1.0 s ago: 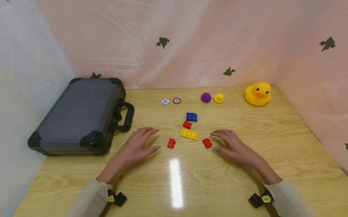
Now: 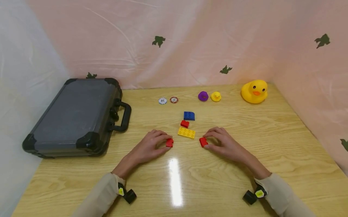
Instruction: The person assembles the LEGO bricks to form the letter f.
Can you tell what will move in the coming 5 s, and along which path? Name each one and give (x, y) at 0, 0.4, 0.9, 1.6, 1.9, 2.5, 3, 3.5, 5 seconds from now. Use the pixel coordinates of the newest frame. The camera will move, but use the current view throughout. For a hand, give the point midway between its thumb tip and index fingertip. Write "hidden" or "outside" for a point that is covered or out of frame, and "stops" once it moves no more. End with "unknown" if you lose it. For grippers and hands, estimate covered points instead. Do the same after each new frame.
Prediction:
small red LEGO brick: (170, 143) (171, 144) (174, 143) (185, 143) (185, 143) (185, 144) (185, 144) (184, 145) hidden
small red LEGO brick: (203, 142) (203, 142) (204, 140) (197, 140) (195, 141) (190, 141) (188, 141) stops
left hand: (171, 144) (172, 144) (177, 143) (185, 144) stops
right hand: (206, 143) (205, 142) (206, 141) (198, 142) (196, 143) (192, 144) (188, 143) stops

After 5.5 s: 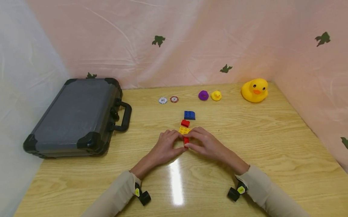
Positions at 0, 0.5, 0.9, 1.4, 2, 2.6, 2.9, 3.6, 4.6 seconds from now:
long yellow LEGO brick: (185, 130) (185, 130) (185, 130) (185, 130) (185, 130) (185, 130) (187, 132) (188, 132) (193, 130)
right hand: (186, 142) (186, 142) (186, 142) (186, 142) (187, 139) (192, 134) (191, 135) (191, 133) (197, 131)

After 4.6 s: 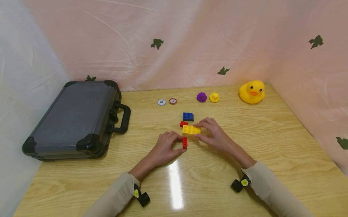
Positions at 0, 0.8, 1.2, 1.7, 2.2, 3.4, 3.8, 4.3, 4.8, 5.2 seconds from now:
long yellow LEGO brick: (191, 131) (188, 136) (188, 139) stops
right hand: (195, 132) (193, 138) (192, 140) (191, 141) (191, 141) (191, 142) (191, 142) (191, 142) (193, 135) (193, 128)

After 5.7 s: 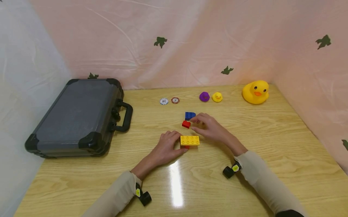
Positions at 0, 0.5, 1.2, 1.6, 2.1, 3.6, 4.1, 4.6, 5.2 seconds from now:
small red LEGO brick: (186, 124) (186, 124) (186, 125) (186, 125) (186, 125) (190, 131) (189, 135) stops
right hand: (192, 126) (189, 125) (186, 125) (186, 126) (187, 127) (190, 133) (190, 136) (189, 138) (189, 139)

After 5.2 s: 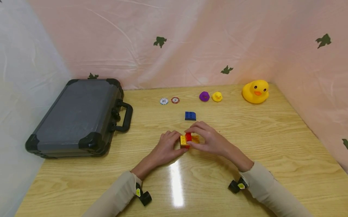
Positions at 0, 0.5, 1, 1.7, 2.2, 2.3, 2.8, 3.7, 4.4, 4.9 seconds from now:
right hand: (188, 139) (188, 137) (189, 139) (188, 139) (188, 139) (188, 139) (188, 139) (188, 140) (188, 140) (192, 131)

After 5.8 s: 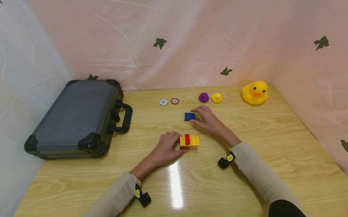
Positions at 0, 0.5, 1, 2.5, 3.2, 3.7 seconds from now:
blue curved LEGO brick: (190, 117) (190, 117) (191, 117) (193, 127) (193, 133) (193, 136)
right hand: (192, 117) (191, 117) (192, 117) (196, 128) (195, 134) (195, 137)

